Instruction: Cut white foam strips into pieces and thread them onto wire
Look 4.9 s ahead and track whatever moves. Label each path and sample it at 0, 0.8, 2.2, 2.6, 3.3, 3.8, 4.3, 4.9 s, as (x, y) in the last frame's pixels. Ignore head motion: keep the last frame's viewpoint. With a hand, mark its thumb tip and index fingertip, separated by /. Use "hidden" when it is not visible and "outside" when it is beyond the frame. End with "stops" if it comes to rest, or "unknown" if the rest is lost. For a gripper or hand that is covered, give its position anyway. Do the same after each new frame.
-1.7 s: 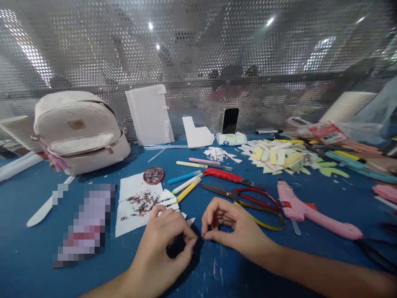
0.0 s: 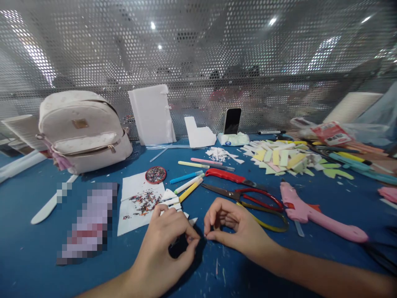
thin wire: (203, 238) (202, 238) (203, 239) (203, 240) (203, 245) hidden hidden (192, 211)
left hand: (190, 233)/(196, 245) (190, 233)/(196, 245) (192, 234)/(198, 246) (192, 237)/(199, 244) (191, 242)/(198, 243) (195, 226)/(202, 238) (189, 218)/(195, 232) (178, 209)/(185, 219)
right hand: (202, 234)/(214, 224) (201, 234)/(214, 225) (202, 235)/(203, 231) (204, 236)/(203, 226) (208, 223)/(210, 220) (216, 210)/(216, 211) (206, 231)/(202, 227) (212, 225)/(199, 223)

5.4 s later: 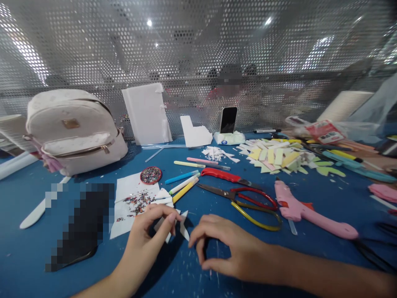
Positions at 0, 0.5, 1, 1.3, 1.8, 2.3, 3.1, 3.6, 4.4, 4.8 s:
small pointed white foam piece: (184, 232) (185, 233) (185, 234) (187, 237) (187, 238) stops
left hand: (174, 213)/(181, 224) (176, 214)/(181, 226) (178, 217)/(181, 231) (180, 223)/(185, 240) (180, 225)/(186, 241) (180, 226)/(185, 241) (179, 227)/(185, 241) (179, 228)/(185, 242) (180, 228)/(184, 243) (180, 233)/(186, 247)
right hand: (200, 267)/(190, 251) (202, 286)/(202, 283) (203, 223)/(210, 217) (207, 228)/(211, 222) (205, 233)/(210, 225) (205, 236)/(210, 227) (206, 238)/(210, 228) (206, 237)/(210, 228) (207, 236)/(213, 230) (207, 236)/(214, 231)

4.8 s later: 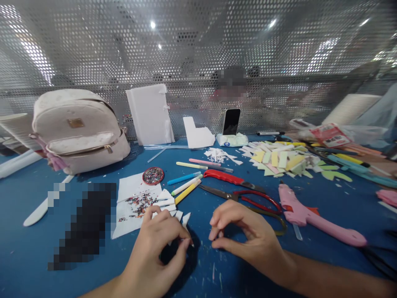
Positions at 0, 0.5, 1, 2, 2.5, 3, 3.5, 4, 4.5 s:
left hand: (183, 236)/(189, 250) (193, 246)/(202, 251) (195, 241)/(201, 253) (196, 242)/(202, 257) stops
right hand: (211, 239)/(219, 235) (210, 237)/(208, 230) (209, 249)/(208, 244) (208, 255)/(210, 242) stops

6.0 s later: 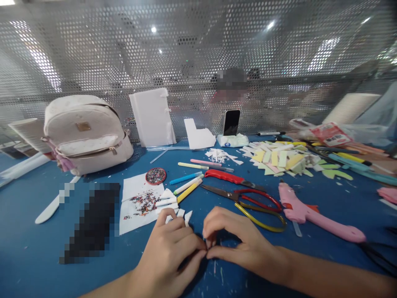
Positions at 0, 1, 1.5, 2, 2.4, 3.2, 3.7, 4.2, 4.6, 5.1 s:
thin wire: (207, 251) (206, 245) (205, 246) (204, 244) (204, 242) (202, 238) hidden hidden hidden hidden
left hand: (200, 240)/(207, 254) (199, 236)/(206, 247) (199, 239)/(207, 248) (197, 237)/(204, 245) (196, 236)/(203, 245) (192, 232)/(198, 241) stops
right hand: (206, 256)/(205, 243) (203, 244)/(206, 240) (204, 247)/(204, 239) (205, 245)/(205, 234) (205, 241)/(204, 233) (206, 235)/(205, 222) (208, 232)/(207, 212) (209, 235)/(207, 211) (208, 230)/(207, 214) (209, 223)/(213, 217)

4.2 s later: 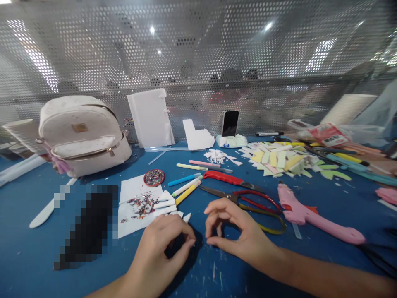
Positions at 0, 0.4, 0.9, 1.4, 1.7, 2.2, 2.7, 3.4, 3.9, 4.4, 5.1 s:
left hand: (188, 235)/(196, 243) (188, 235)/(196, 243) (187, 235)/(195, 243) (188, 235)/(196, 243) (188, 235)/(196, 243) (190, 236)/(196, 246) (191, 238)/(198, 249) (191, 244)/(200, 253) (195, 251)/(201, 261) (192, 246)/(199, 257) (194, 249)/(201, 260)
right hand: (207, 239)/(205, 214) (207, 233)/(205, 217) (207, 226)/(211, 220) (205, 225)/(211, 218) (206, 230)/(212, 218) (206, 242)/(213, 228) (205, 246)/(211, 228) (210, 258)/(209, 221) (206, 261)/(209, 225) (204, 260)/(208, 225) (203, 262)/(207, 230)

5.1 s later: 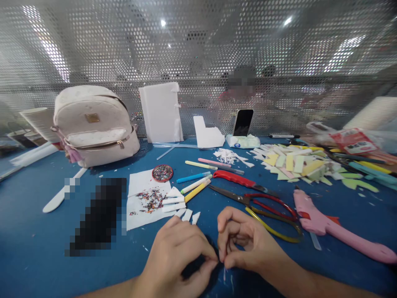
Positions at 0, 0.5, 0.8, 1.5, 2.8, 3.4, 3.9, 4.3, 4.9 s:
thin wire: (221, 262) (220, 261) (219, 262) (218, 261) (215, 250) (216, 254) (217, 256) hidden hidden
left hand: (209, 252)/(218, 265) (208, 251)/(216, 264) (209, 251)/(217, 263) (208, 249)/(216, 262) (204, 240)/(213, 251) (207, 244)/(214, 256) (208, 245)/(216, 257) (212, 248)/(220, 257) (235, 270)/(227, 269)
right hand: (221, 267)/(221, 233) (217, 264)/(221, 233) (216, 262)/(218, 231) (213, 262)/(213, 238) (214, 252)/(214, 231) (215, 255)/(216, 232) (214, 257)/(214, 234) (214, 258)/(212, 237) (217, 268)/(213, 240)

